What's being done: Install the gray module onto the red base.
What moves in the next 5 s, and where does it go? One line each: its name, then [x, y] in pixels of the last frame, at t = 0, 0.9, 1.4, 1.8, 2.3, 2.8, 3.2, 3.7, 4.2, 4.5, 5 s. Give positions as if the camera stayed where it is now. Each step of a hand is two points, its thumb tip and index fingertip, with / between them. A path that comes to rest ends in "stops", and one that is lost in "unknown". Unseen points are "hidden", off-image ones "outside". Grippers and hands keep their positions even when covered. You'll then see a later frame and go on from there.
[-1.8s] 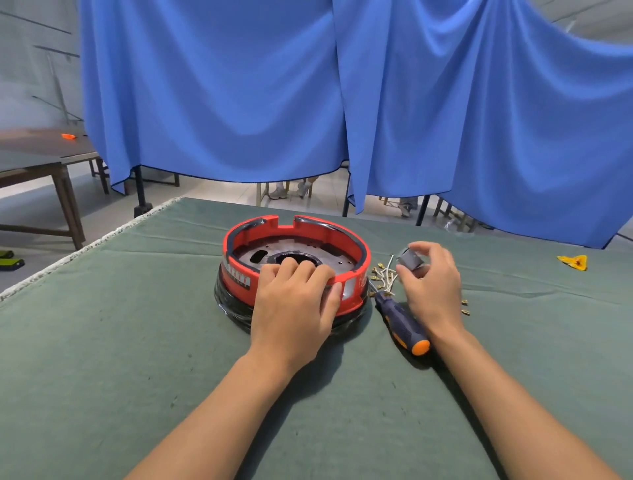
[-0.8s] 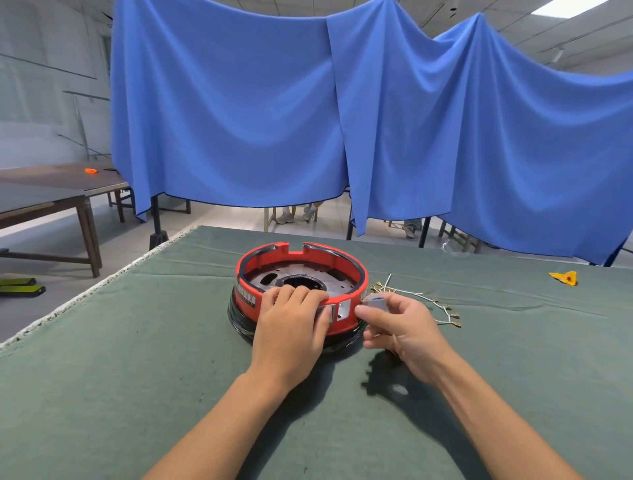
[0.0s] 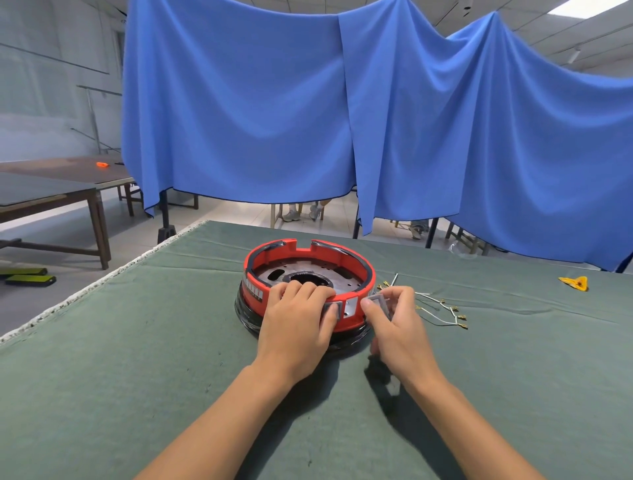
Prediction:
gray module: [379, 305] [362, 305] [357, 309] [355, 309] [350, 309] [340, 318] [339, 319] stops
left hand: [335, 303]/[333, 296] [335, 304]/[333, 296] [335, 304]/[333, 295] [336, 304]/[335, 294] [353, 312]/[329, 302] [338, 310]/[323, 304] [337, 301]/[321, 306] [335, 300]/[322, 304] [340, 308]/[321, 305] [339, 307]/[320, 306] [333, 325]/[319, 301]
right hand: [363, 296]/[377, 297] [356, 307]/[365, 302] [354, 310]/[361, 307] [351, 311]/[359, 305] [351, 309]/[364, 293] [348, 309]/[344, 289] [345, 305]/[346, 296] [341, 302]/[347, 296] [341, 313]/[342, 298] [339, 310]/[345, 301] [337, 329]/[342, 301]

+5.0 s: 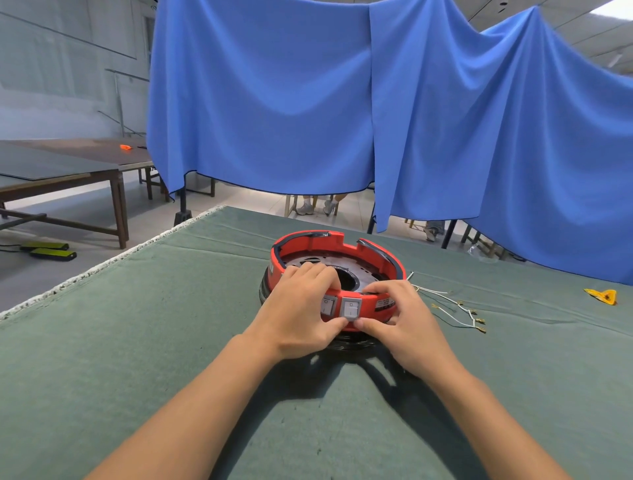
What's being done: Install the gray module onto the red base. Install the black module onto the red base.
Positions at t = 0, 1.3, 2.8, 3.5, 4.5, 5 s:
round red base: [335, 282] [304, 297] [276, 266] [303, 288] [290, 284] [289, 285]
gray module: [350, 309] [261, 309] [223, 259] [252, 260] [241, 248] [241, 249]
black socket module: hidden [373, 259] [361, 250] [391, 278] [376, 289] [372, 289]
left hand: [349, 316]/[336, 291] [359, 270]/[338, 303] [342, 259]/[321, 269] [357, 268]/[348, 283] [338, 288]/[319, 289] [339, 288]/[335, 275]
right hand: [351, 321]/[359, 293] [391, 309]/[375, 284] [363, 254]/[368, 254] [379, 280]/[391, 278] [361, 291]/[370, 286] [358, 292]/[367, 286]

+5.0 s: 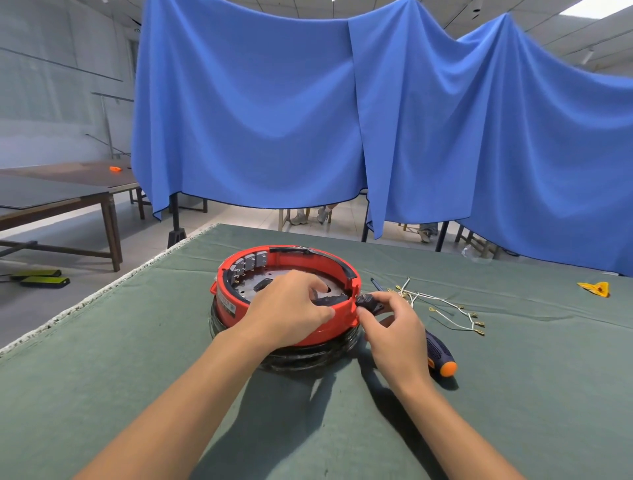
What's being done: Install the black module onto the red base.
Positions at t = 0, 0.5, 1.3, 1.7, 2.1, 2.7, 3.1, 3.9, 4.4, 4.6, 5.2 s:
round red base: [286, 303] [290, 310] [287, 306] [294, 309] stops
gray module: [235, 271] [239, 273] [241, 270] [254, 269] [258, 268] [266, 268] stops
black socket module: [369, 303] [373, 301] [363, 302] [344, 304] [331, 307] [319, 314] [331, 307] [327, 283] [329, 297] [321, 307] [318, 316]
left hand: [336, 303]/[332, 290] [340, 311]/[334, 304] [314, 306]/[311, 314] [305, 302]/[299, 325] [296, 298]/[285, 328] [291, 290]/[295, 299] [294, 292]/[302, 298] [316, 276]/[322, 293] [285, 275]/[295, 298] [292, 276]/[293, 310] [292, 268]/[277, 319]
right hand: [356, 305]/[364, 299] [361, 301]/[370, 297] [349, 304]/[352, 282] [347, 312]/[340, 278] [332, 303]/[328, 286] [326, 310]/[328, 309] [338, 303]/[342, 300] [331, 282]/[329, 284] [334, 296]/[332, 287] [325, 309]/[318, 292] [319, 312]/[311, 294]

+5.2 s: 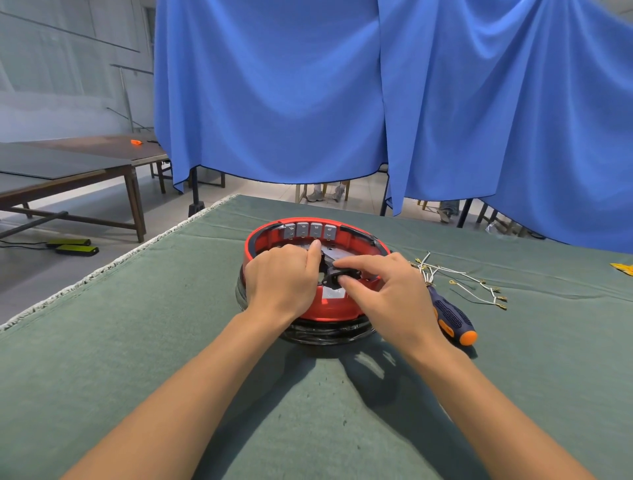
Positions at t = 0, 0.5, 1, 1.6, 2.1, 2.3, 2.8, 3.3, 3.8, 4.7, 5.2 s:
black socket module: [340, 277] [337, 281] [329, 281] [328, 283] [335, 288] [336, 289] [335, 289] [335, 290] [335, 290] hidden hidden
white cable harness with brass terminals: [481, 289] [481, 289] [481, 289] [481, 289] [481, 289] [481, 289] [481, 289] [481, 289] [481, 289] [481, 289] [468, 284]
left hand: [314, 233]/[299, 282] [311, 231]/[305, 276] [318, 235]/[306, 278] [311, 231]/[308, 279] [327, 254]/[304, 291] [329, 257]/[302, 293] [338, 260]/[301, 289] [335, 261]/[301, 287] [311, 248]/[308, 282] [334, 260]/[330, 277] [354, 267]/[344, 282]
right hand: [340, 276]/[333, 258] [337, 276]/[332, 258] [338, 276]/[332, 263] [335, 276]/[331, 264] [353, 278]/[336, 263] [380, 273]/[357, 256] [338, 268]/[341, 290] [334, 270]/[338, 263] [321, 269]/[332, 286] [336, 271]/[339, 272] [473, 296]/[471, 279]

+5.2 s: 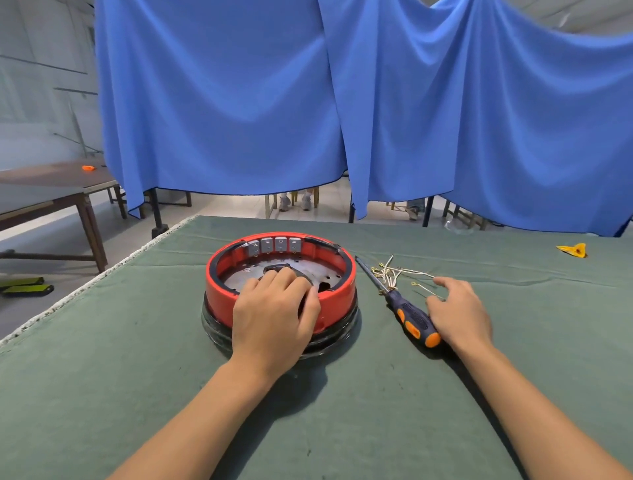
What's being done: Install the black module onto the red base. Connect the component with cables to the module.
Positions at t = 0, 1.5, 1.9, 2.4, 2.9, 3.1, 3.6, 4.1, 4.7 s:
round red base: [281, 290] [277, 304] [275, 305] [275, 305] [275, 305] [282, 305] [284, 306] [263, 334] [263, 343]
white cable harness with brass terminals: [427, 284] [310, 203] [293, 241] [311, 237] [300, 239] [296, 229] [293, 214] [301, 307] [291, 308]
left hand: [310, 284]/[303, 299] [267, 263]/[274, 284] [266, 264]/[267, 261] [283, 247]/[277, 225] [275, 231]/[279, 226] [263, 220]/[269, 213] [250, 225]/[259, 224] [275, 283]/[284, 283] [256, 281]/[269, 283]
right hand: [434, 296]/[431, 278] [339, 232]/[336, 237] [300, 279]/[298, 281] [309, 289]/[305, 291] [315, 272]/[321, 260] [326, 269]/[338, 246] [333, 282]/[332, 252] [328, 278]/[330, 259] [303, 267]/[300, 254]

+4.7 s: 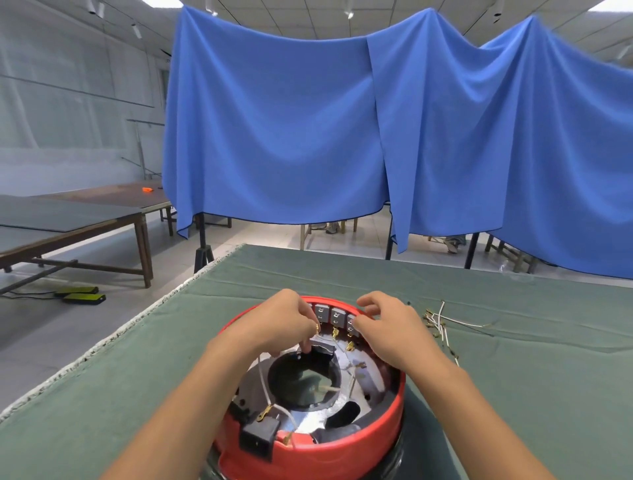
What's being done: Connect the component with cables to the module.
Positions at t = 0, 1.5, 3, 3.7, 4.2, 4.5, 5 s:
white cable harness with brass terminals: [346, 361] [334, 365] [277, 334] [256, 354] [265, 366] [309, 431] [337, 379]
left hand: [308, 326]/[321, 329] [334, 336]/[344, 344] [338, 332]/[344, 337] [342, 340]/[345, 352] [343, 337]/[341, 350] [344, 336]/[342, 351] [347, 341]/[341, 347]
right hand: [356, 314]/[352, 299] [368, 331]/[349, 308] [379, 340]/[353, 309] stops

